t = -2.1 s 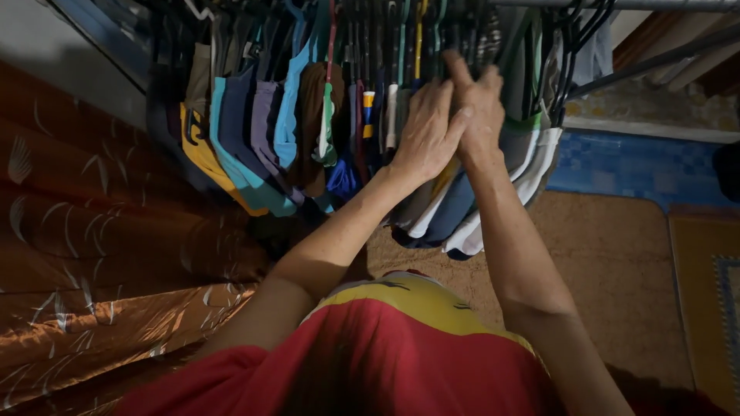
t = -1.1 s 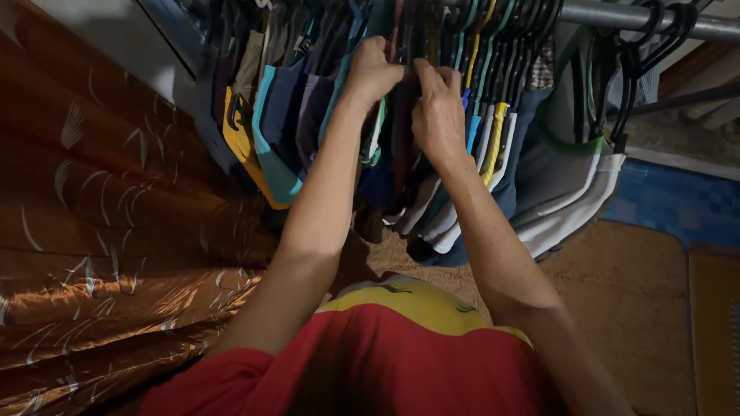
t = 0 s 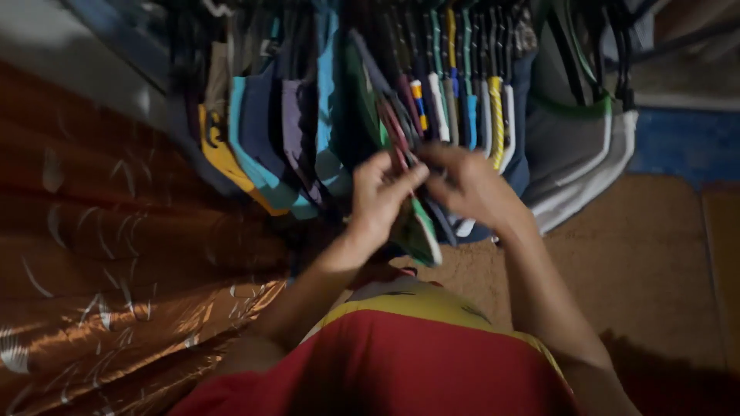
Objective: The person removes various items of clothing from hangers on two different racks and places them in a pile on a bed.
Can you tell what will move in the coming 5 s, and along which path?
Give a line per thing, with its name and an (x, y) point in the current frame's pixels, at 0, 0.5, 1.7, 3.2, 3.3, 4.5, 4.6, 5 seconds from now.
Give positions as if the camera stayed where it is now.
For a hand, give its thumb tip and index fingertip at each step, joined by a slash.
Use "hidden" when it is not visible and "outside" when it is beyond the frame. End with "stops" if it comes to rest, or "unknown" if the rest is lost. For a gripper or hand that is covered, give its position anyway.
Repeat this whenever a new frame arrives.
green striped, brown and blue clothes on hangers: (399, 173) (427, 207) outside outside stops
white and navy shirts on hangers: (607, 168) (607, 168) (607, 168) (607, 168) (607, 168) (554, 228) (554, 233) (579, 250)
left hand: (423, 171)/(419, 166) (507, 269)/(517, 266) outside (593, 367)/(603, 349) (584, 319)/(599, 297) (630, 107)/(613, 74) (641, 143)/(624, 103) (688, 306)/(683, 237)
right hand: (435, 176)/(422, 150) (496, 289)/(525, 258) outside (629, 357)/(625, 333) (614, 301)/(605, 279) (613, 131)/(620, 122) (615, 170)/(627, 159) (611, 316)/(632, 323)

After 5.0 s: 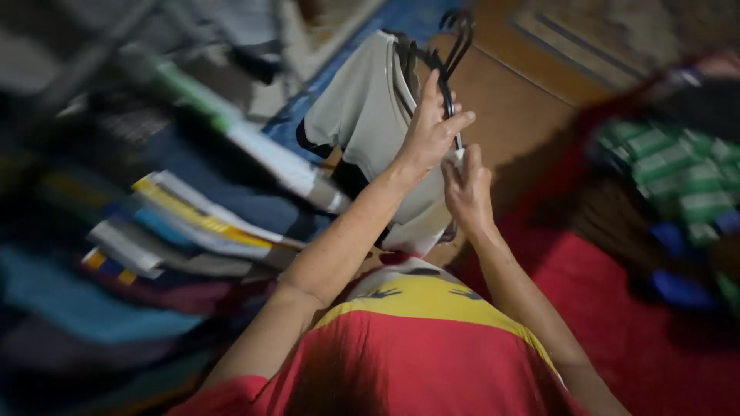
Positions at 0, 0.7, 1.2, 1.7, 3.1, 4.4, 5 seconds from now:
white and navy shirts on hangers: (387, 139) outside outside stops
blue-white jersey and dark blue clothes on hangers: (243, 162) (243, 162) (243, 162) (243, 162) (343, 163) (585, 151) outside
left hand: (473, 117)/(441, 72) outside (694, 314)/outside (495, 224)/(516, 174) (278, 111)/(242, 66) (626, 144)/(625, 81) outside
right hand: (449, 162)/(462, 155) outside outside (508, 203)/(517, 189) (278, 80)/(276, 69) (604, 152)/(603, 144) outside

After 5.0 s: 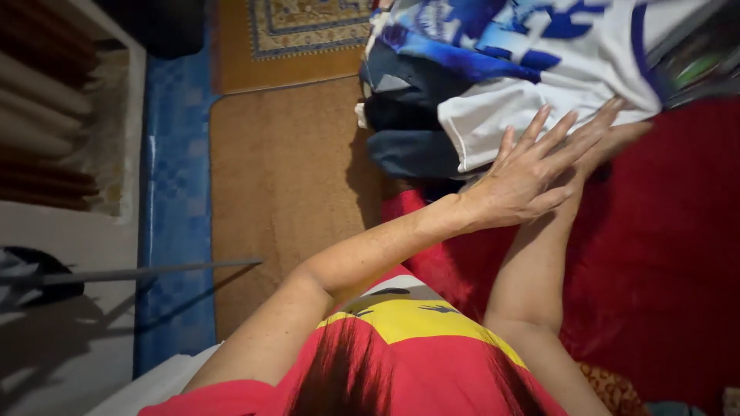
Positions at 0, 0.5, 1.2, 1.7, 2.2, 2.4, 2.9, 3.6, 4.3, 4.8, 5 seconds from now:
blue-white jersey and dark blue clothes on hangers: (532, 75) (413, 171) stops
gray and yellow shirts on hangers: (156, 384) (156, 384) (156, 384) (156, 384) (162, 326) (140, 325) (175, 339) (256, 209) (547, 80) (491, 101) (491, 101)
left hand: (564, 193)/(591, 135) (473, 183)/(473, 135) (263, 288)/(250, 252) (77, 403)/(7, 409) (4, 397)/outside outside (62, 294)/(70, 285) (319, 157)/(255, 131) (568, 209)/(581, 151) (456, 198)/(445, 147) (398, 218)/(382, 173)
right hand: (627, 107)/(618, 103) (446, 133)/(439, 140) (270, 286)/(240, 282) (72, 379)/(36, 369) outside outside (135, 331)/(69, 303) (301, 168)/(302, 156) (578, 122)/(618, 111) (413, 182)/(411, 161) (364, 220)/(350, 202)

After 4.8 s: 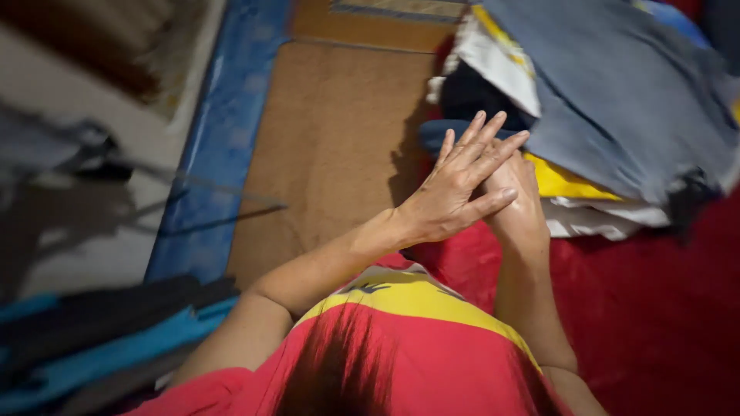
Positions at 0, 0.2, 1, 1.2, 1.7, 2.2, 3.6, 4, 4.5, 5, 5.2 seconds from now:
navy and turquoise shirts on hangers: (116, 341) (116, 341) (116, 341) (116, 341) (107, 272) (135, 256) (550, 118) stops
white and gray-brown shirts on hangers: (139, 379) (139, 379) (139, 379) (139, 379) (139, 379) (139, 379) (139, 379) (139, 379) (139, 379) (157, 274) (152, 271)
left hand: (512, 198)/(522, 139) (442, 196)/(442, 144) (154, 277)/(142, 260) (52, 299)/(16, 284) (7, 272)/outside (109, 193)/(87, 165) (541, 225)/(564, 182) (410, 214)/(420, 188) (230, 258)/(220, 228) (56, 284)/outside (59, 261)/(3, 261)
right hand: (468, 167)/(475, 146) (404, 188)/(396, 164) (82, 278)/(60, 258) (12, 275)/outside (12, 213)/(21, 203) (138, 224)/(97, 185) (541, 160)/(549, 155) (386, 202)/(378, 187) (232, 249)/(212, 235) (31, 261)/(15, 237) (37, 250)/(39, 245)

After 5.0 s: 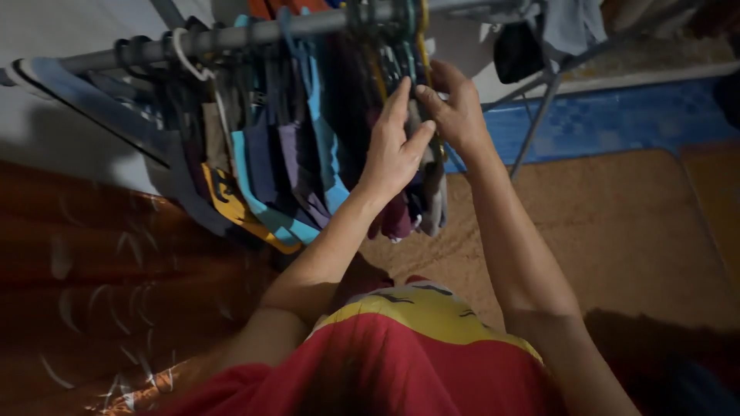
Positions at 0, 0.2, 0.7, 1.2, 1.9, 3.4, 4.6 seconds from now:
white and gray-brown shirts on hangers: (430, 173) (425, 166) (451, 176) (463, 209) outside outside outside
light blue and maroon shirts on hangers: (347, 162) (347, 162) (347, 162) (347, 162) (347, 162) (347, 162) (395, 226)
left hand: (431, 124)/(404, 78) (436, 110)/(405, 72) (464, 90)/(470, 57) (530, 178)/(526, 175) outside outside (382, 181)/(345, 142)
right hand: (420, 90)/(429, 69) (423, 87)/(420, 84) (464, 84)/(469, 79) (503, 226)/(533, 201) outside outside/(594, 406) (400, 161)/(401, 134)

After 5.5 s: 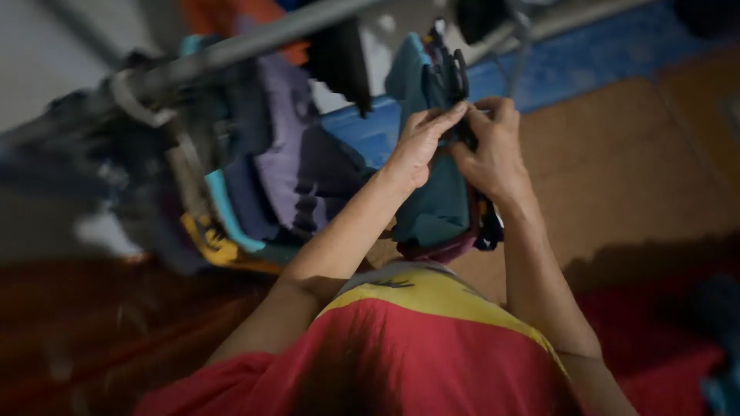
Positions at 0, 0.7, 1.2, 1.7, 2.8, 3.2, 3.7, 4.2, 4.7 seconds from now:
light blue and maroon shirts on hangers: (437, 191) (583, 233) outside outside hidden hidden hidden hidden hidden
purple, teal and mustard shirts on hangers: (249, 185) (249, 185) (249, 185) (249, 185) (249, 185) (249, 185) (263, 218) (315, 215) (422, 205)
left hand: (458, 107)/(466, 114) (686, 261)/(689, 224) outside outside (473, 249)/(481, 211) (278, 194)/(247, 163) (228, 161)/(186, 142) (290, 152)/(244, 123) (426, 121)/(394, 76)
right hand: (457, 143)/(464, 102) (622, 273)/(637, 270) outside outside (463, 237)/(456, 222) (319, 188)/(314, 163) (249, 159)/(255, 134) (299, 146)/(298, 118) (435, 98)/(438, 79)

